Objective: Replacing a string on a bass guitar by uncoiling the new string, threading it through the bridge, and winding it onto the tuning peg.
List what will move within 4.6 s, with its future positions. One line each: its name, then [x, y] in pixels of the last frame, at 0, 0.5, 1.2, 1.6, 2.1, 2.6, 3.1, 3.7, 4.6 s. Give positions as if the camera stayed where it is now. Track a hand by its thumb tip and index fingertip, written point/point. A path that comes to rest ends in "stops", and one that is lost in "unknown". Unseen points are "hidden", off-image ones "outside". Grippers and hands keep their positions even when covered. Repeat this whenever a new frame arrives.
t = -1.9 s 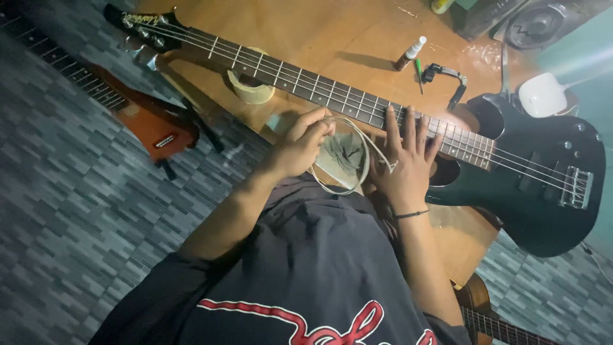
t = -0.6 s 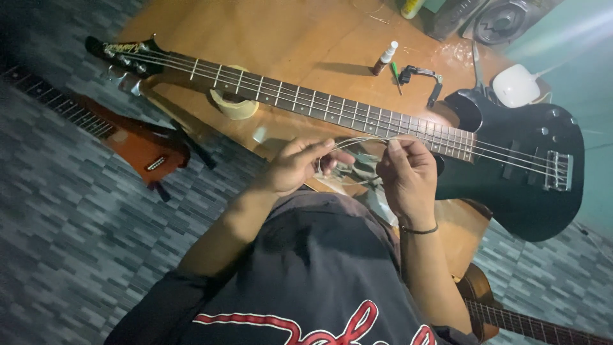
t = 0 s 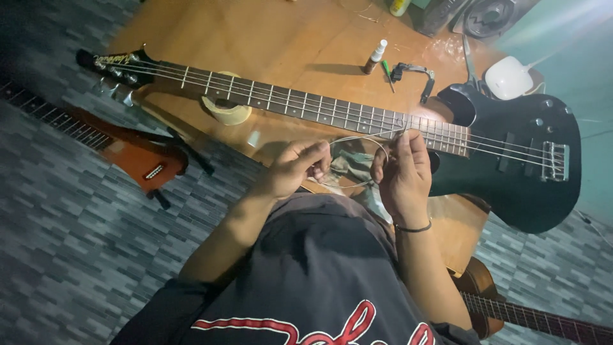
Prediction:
silver bass string: [354, 162] [344, 160] [337, 159] [336, 162] [344, 161] [344, 156] [344, 156] [343, 154] [345, 165]
left hand: [325, 142]/[325, 168] [339, 148]/[330, 156] [322, 141]/[317, 144] [328, 144]/[320, 140] [267, 151]/[296, 166] [333, 157]/[305, 165] [333, 142]/[306, 157] [328, 139]/[328, 146] [326, 145]/[328, 147]
right hand: [405, 136]/[395, 142] [392, 145]/[381, 154] [373, 144]/[387, 153] [367, 148]/[387, 150] [385, 145]/[398, 147] [380, 146]/[392, 144] [363, 154]/[382, 148] stops

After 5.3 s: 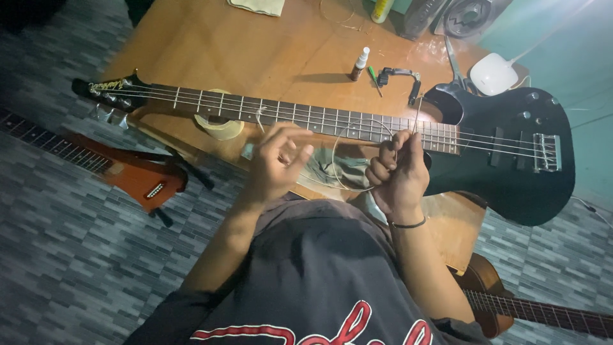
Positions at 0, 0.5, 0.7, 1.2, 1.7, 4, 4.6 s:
silver bass string: [354, 158] [336, 175] [331, 175] [323, 171] [324, 165] [281, 215] [292, 223]
left hand: [309, 147]/[310, 134] [314, 151]/[322, 160] [306, 145]/[316, 154] [302, 138]/[312, 147] [294, 135]/[306, 146] [271, 123]/[274, 145] [315, 182]/[303, 194]
right hand: [419, 135]/[399, 145] [400, 134]/[374, 153] [388, 135]/[367, 134] [357, 156]/[344, 150] [361, 149]/[351, 143] [491, 202]/[485, 178] [339, 146]/[346, 138]

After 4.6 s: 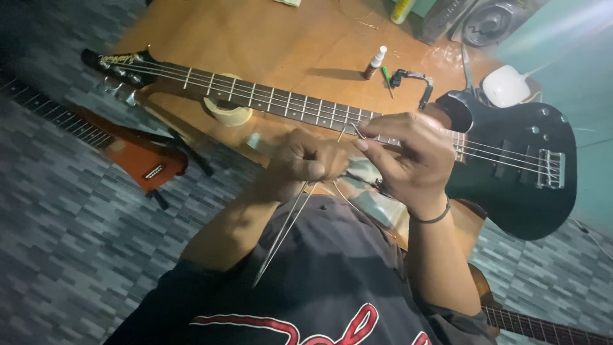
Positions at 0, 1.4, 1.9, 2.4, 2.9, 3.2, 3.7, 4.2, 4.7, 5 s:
silver bass string: [299, 211] [313, 217] [316, 224] [310, 224] [329, 259] [331, 241] [332, 239] [329, 241] [315, 239] [326, 234]
left hand: [327, 171]/[312, 183] [352, 162]/[321, 183] [366, 155]/[350, 185] [353, 157]/[357, 185] [381, 199]/[363, 203] [378, 201]/[356, 203] [369, 163]/[342, 180] [366, 174]/[340, 184] [358, 208]/[345, 186] [361, 183]/[347, 188]
right hand: [354, 137]/[363, 130] [363, 176]/[377, 190] [383, 180]/[377, 182] [355, 201]/[358, 191] [369, 184]/[372, 200] [375, 193]/[376, 210] [377, 159]/[371, 172] [375, 169]/[385, 193] [359, 197]/[366, 212] [360, 177]/[365, 193]

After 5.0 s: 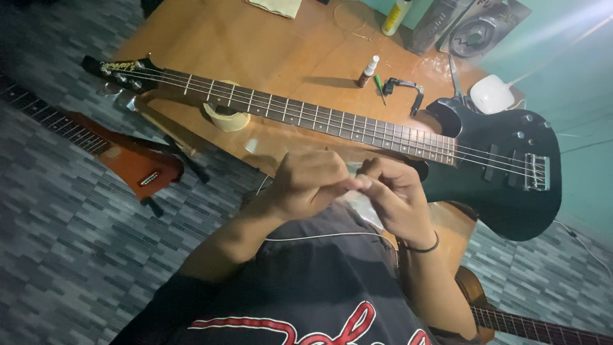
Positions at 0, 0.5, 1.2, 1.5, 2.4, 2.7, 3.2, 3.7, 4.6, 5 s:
silver bass string: [326, 235] [328, 232] [336, 233] [335, 231] [340, 231] [344, 233] [353, 232] [374, 229] [382, 233] [398, 236]
left hand: [359, 184]/[345, 190] [357, 159]/[366, 160] [362, 155]/[354, 158] [358, 155]/[352, 157] [362, 159]/[367, 154] [371, 174]/[370, 174] [390, 206]/[385, 196] [394, 221]/[397, 205] [408, 173]/[402, 167] [436, 190]/[424, 184]
right hand: [358, 180]/[362, 196] [379, 153]/[369, 173] [375, 148]/[375, 163] [372, 150]/[372, 163] [371, 156]/[381, 163] [371, 169]/[376, 163] [409, 166]/[405, 169] [454, 162]/[444, 165] [398, 188]/[402, 165] [425, 179]/[423, 175]

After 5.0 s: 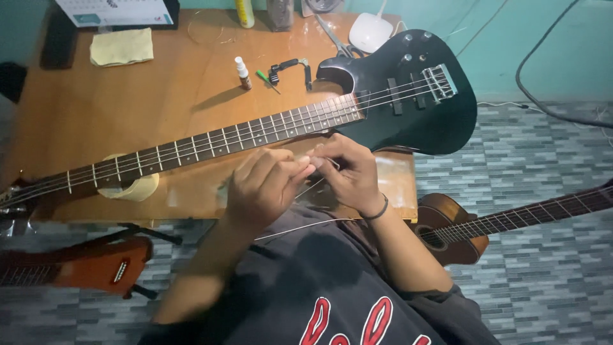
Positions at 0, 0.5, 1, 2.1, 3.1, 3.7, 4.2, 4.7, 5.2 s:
silver bass string: [308, 225] [340, 222] [379, 212] [453, 149] [454, 148] [456, 148] [457, 148] [454, 148] [463, 144]
left hand: [312, 168]/[304, 166] [368, 148]/[365, 149] [441, 133]/[434, 130] [427, 151]/[435, 139] [426, 158]/[439, 139] stops
right hand: [311, 157]/[308, 154] [358, 142]/[350, 127] [432, 133]/[426, 139] [468, 84]/[471, 92] [469, 89]/[473, 89] [467, 85]/[470, 91] [469, 86]/[471, 92] [467, 83]/[470, 91] [463, 90]/[470, 90]

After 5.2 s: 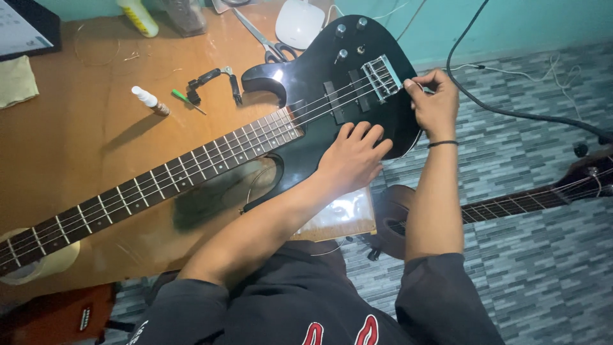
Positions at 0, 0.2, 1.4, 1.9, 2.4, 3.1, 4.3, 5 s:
silver bass string: [415, 142] [413, 142] [416, 140] [421, 129] [422, 131] [432, 90] [424, 97] [423, 106]
left hand: [376, 167]/[386, 146] [377, 167]/[383, 147] [378, 167]/[383, 146] [379, 167]/[384, 144] [390, 152]/[384, 137] [395, 87]/[393, 87] [394, 54]/[389, 61] [205, 44]/[200, 52]
right hand: [409, 82]/[415, 82] [413, 74]/[421, 83] [406, 78]/[417, 85] [404, 84]/[412, 76] [396, 75]/[405, 83] [411, 89]/[413, 86] [425, 101]/[427, 104] [429, 136]/[422, 120]

